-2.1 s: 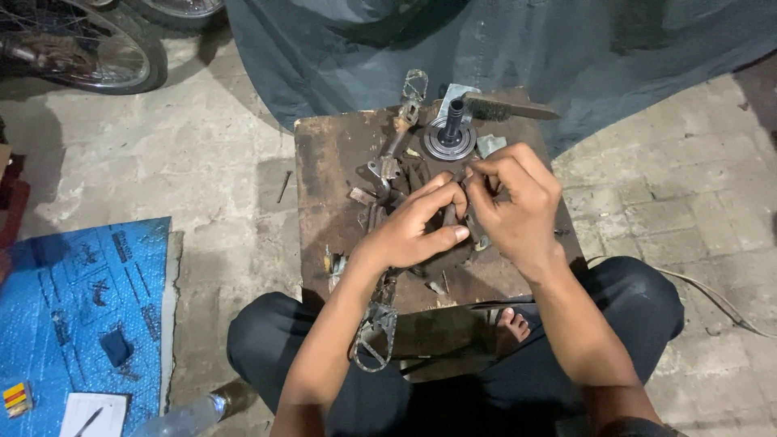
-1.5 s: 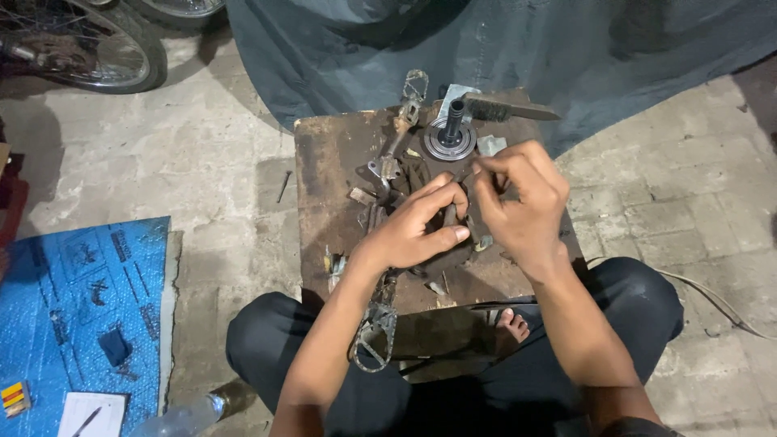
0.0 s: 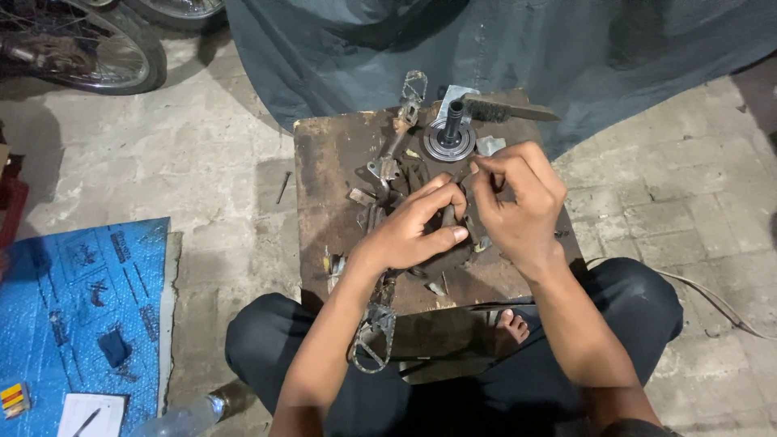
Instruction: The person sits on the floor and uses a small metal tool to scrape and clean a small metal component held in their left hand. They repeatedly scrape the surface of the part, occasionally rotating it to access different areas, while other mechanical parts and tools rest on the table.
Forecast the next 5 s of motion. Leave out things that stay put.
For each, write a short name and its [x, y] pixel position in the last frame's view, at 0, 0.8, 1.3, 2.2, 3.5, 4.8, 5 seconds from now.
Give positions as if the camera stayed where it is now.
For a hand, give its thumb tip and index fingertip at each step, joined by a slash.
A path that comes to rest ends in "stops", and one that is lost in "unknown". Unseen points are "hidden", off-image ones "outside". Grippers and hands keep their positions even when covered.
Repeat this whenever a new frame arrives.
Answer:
small gray scraping tool: [471, 163] [467, 166] [465, 170] [468, 166] [464, 171] [491, 152] [488, 154]
right hand: [479, 159]/[477, 163] [472, 164]/[473, 165] [473, 163]/[471, 168] [479, 165]/[476, 168] [477, 167]/[472, 169] [490, 155]/[494, 140] [492, 153]/[491, 145]

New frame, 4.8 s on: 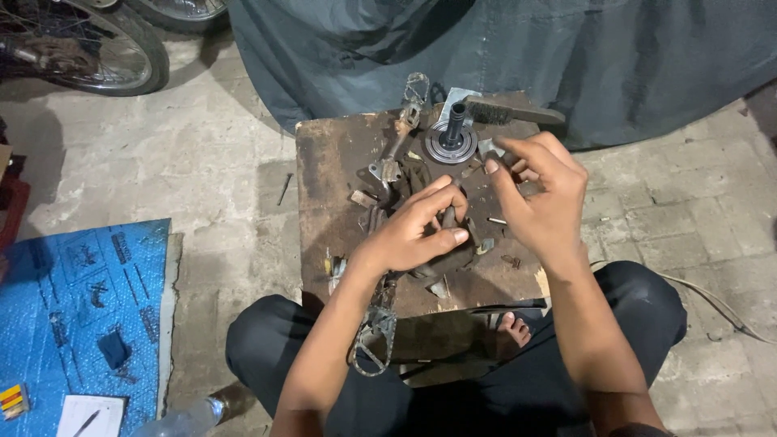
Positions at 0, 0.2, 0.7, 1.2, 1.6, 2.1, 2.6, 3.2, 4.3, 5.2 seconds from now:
small gray scraping tool: [493, 155] [489, 157] [479, 166] [477, 168] [477, 166] [477, 166] [472, 166] [469, 164] [476, 168] [472, 172]
right hand: [492, 159]/[495, 143] [494, 157]/[493, 148] [481, 167]/[492, 160] [482, 172]/[489, 161] [481, 167]/[483, 161] [473, 169]/[475, 149] [464, 166]/[463, 155] [470, 165]/[467, 157] [484, 162]/[476, 164] [478, 175]/[477, 174]

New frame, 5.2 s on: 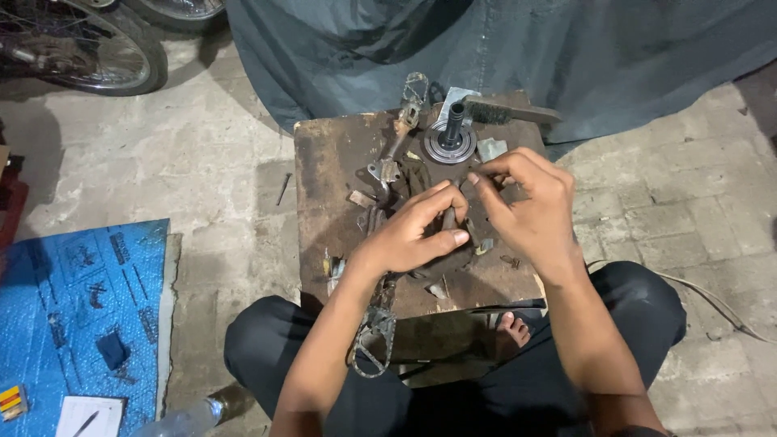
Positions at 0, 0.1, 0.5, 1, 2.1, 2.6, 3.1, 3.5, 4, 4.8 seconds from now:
small gray scraping tool: [471, 171] [475, 168] [475, 169] [476, 167] [477, 169] [481, 165] [479, 162] [479, 164] [484, 161] [484, 158]
right hand: [477, 174]/[477, 173] [482, 169]/[483, 171] [487, 171]/[481, 176] [478, 169]/[480, 172] [482, 169]/[485, 174] [485, 165]/[489, 169] [482, 165]/[486, 168] [481, 165]/[487, 167] [481, 162]/[490, 156] [477, 160]/[487, 142]

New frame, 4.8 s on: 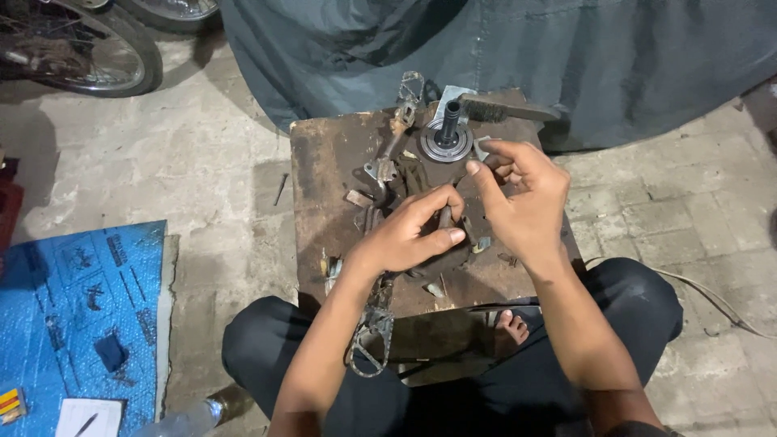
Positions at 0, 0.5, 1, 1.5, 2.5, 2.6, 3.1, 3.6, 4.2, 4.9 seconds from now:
small gray scraping tool: [480, 157] [481, 157] [481, 157] [476, 165] [465, 176] [467, 172] [469, 168] [471, 165] [477, 163] [476, 175]
right hand: [473, 158]/[482, 140] [477, 155]/[488, 138] [475, 158]/[491, 136] [473, 168]/[483, 150] [475, 179]/[475, 191] [476, 177]/[478, 189] [475, 167]/[478, 179] [477, 167]/[480, 174] [487, 167]/[487, 174] [478, 179]/[488, 169]

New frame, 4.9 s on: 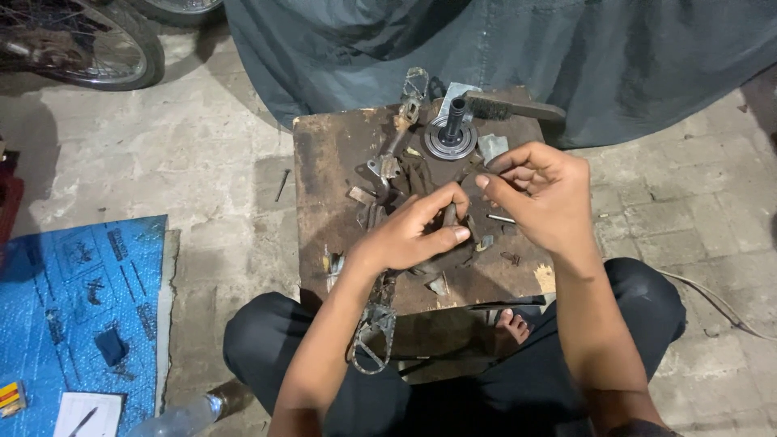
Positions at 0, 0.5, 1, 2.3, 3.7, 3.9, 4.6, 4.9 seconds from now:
small gray scraping tool: [481, 172] [470, 200] [468, 211] [489, 169] [481, 169] [481, 168] [479, 167] [483, 172]
left hand: [468, 230]/[464, 221] [453, 215]/[461, 219] [455, 210]/[465, 216] [461, 213]/[466, 222] [461, 214]/[468, 220] [462, 214]/[471, 219] [469, 212]/[474, 221] [471, 212]/[474, 219]
right hand: [483, 176]/[493, 166] [473, 209]/[478, 203] [469, 217]/[470, 210] [490, 172]/[492, 175] [478, 174]/[481, 160] [481, 171]/[487, 163] [480, 168]/[488, 168] [481, 178]/[481, 162]

